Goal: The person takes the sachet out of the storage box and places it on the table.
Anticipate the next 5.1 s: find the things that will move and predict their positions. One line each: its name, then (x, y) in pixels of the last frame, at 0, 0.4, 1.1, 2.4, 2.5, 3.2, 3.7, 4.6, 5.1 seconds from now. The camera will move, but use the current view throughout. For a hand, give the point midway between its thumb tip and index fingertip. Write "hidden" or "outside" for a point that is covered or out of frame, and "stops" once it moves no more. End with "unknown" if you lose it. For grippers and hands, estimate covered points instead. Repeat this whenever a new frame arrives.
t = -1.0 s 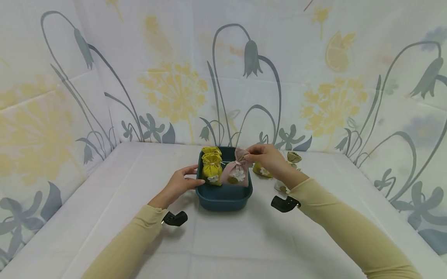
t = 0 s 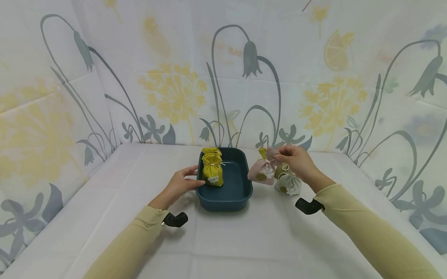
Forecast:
right hand: (276, 155) (279, 157) (273, 163) (258, 152) (253, 152) (233, 152) (223, 153) (217, 158) (222, 160)

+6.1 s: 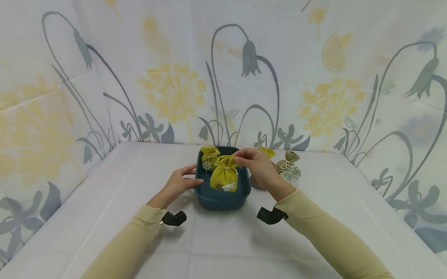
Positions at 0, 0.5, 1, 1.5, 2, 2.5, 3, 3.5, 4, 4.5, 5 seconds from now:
yellow sachet with ruffled top: (224, 174) (241, 182) (267, 191) (285, 192) stops
right hand: (235, 158) (254, 166) (280, 175) (297, 177) (301, 176) (302, 175) (299, 170) (287, 167) (276, 164) (263, 160) (251, 157)

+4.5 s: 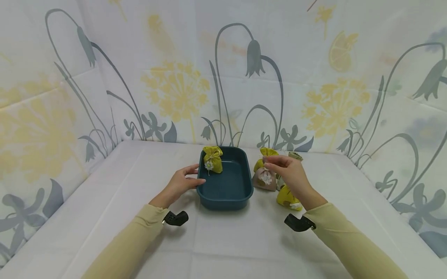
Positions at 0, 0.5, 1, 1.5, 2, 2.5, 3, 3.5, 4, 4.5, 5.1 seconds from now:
yellow sachet with white flower: (213, 160) (213, 160) (213, 160) (213, 160) (213, 160) (213, 160) (212, 161) (215, 162) (217, 162) (223, 168) (243, 170)
right hand: (266, 161) (254, 158) (241, 152) (231, 145) (223, 142) (220, 146) (216, 152) (222, 150) (226, 150) (233, 153) (255, 155)

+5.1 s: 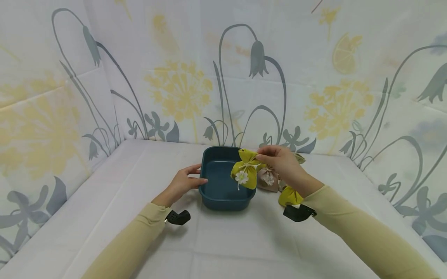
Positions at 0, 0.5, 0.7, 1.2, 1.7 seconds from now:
yellow sachet with white flower: (246, 170) (266, 176) (268, 177) (275, 184) (271, 191)
right hand: (257, 156) (279, 161) (283, 164) (286, 169) (281, 176)

